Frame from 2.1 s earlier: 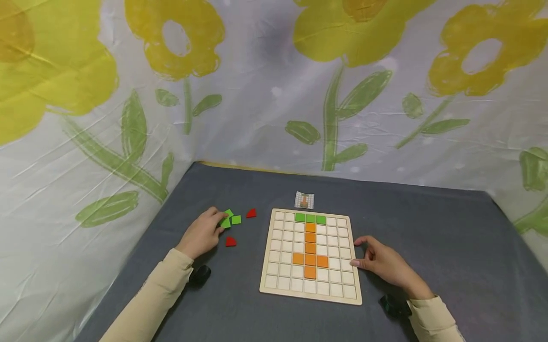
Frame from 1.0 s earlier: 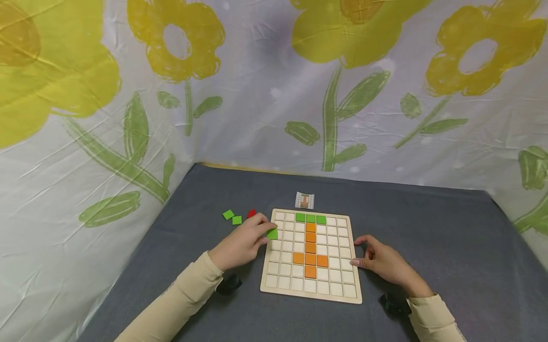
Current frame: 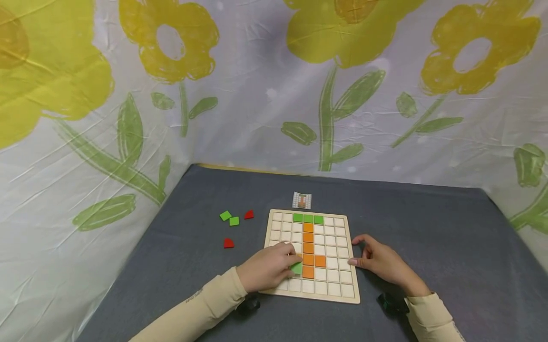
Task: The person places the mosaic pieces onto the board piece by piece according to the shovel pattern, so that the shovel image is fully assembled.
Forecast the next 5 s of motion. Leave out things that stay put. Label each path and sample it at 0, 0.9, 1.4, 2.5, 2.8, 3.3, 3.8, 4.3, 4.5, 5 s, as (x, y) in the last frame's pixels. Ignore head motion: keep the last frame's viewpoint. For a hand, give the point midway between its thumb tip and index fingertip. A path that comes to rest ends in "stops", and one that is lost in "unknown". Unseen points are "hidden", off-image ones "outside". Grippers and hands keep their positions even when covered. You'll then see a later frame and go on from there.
green square tile: (225, 216) (225, 216) (225, 216) (226, 217) (225, 217) (228, 218) (254, 216) (290, 231) (302, 243) (320, 264)
left hand: (292, 267) (291, 268) (284, 258) (225, 218) (225, 218) (225, 218) (251, 216) (287, 231) (299, 243) (316, 263)

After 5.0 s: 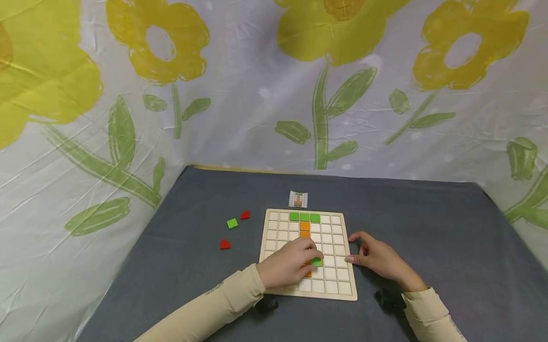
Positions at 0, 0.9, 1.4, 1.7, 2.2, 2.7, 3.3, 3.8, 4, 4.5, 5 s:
green square tile: (316, 262) (316, 274) stops
green square tile: (232, 223) (232, 223) (232, 223) (232, 223) (232, 223) (232, 221) (233, 224) (234, 225) (240, 227) (267, 241) (298, 274)
left hand: (312, 261) (311, 271) (313, 273) (310, 272) (268, 236) (233, 218) (230, 223) (232, 223) (238, 226) (265, 240) (295, 273)

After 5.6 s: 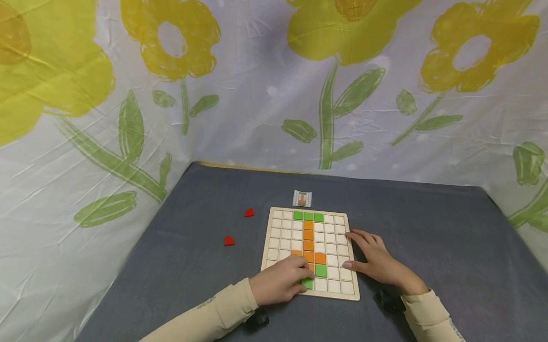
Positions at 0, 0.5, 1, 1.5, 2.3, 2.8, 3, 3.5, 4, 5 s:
red quarter-circle tile: (249, 213) (249, 213) (249, 213) (249, 213) (251, 211) (249, 213) (249, 214) (276, 234) (300, 286) (296, 283)
left hand: (304, 282) (306, 284) (287, 250) (245, 214) (249, 212) (248, 214) (249, 214) (272, 236) (284, 263) (295, 285)

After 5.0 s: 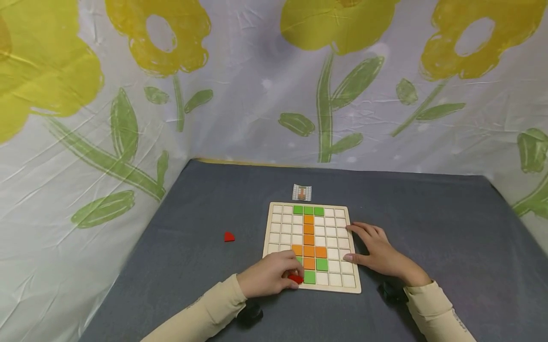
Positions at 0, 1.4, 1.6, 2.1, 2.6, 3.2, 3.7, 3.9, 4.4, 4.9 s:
red quarter-circle tile: (229, 237) (229, 237) (229, 237) (229, 237) (229, 237) (229, 237) (231, 236) (231, 236) (243, 238) (257, 240)
left hand: (295, 281) (292, 276) (293, 276) (290, 268) (253, 236) (224, 235) (226, 238) (228, 237) (237, 233) (259, 234)

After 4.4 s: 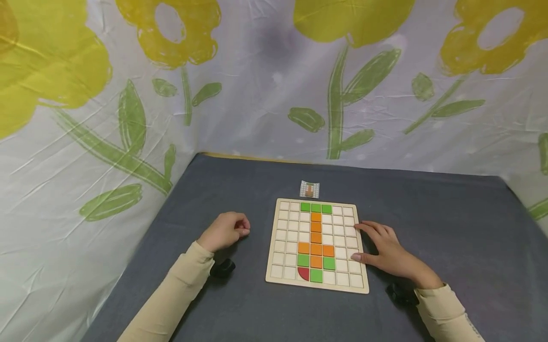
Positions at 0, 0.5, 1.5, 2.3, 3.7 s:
red quarter-circle tile: (250, 234) (264, 237) (328, 272) (331, 279) (332, 276)
left hand: (243, 230) (266, 231) (322, 264) (320, 278) (321, 278)

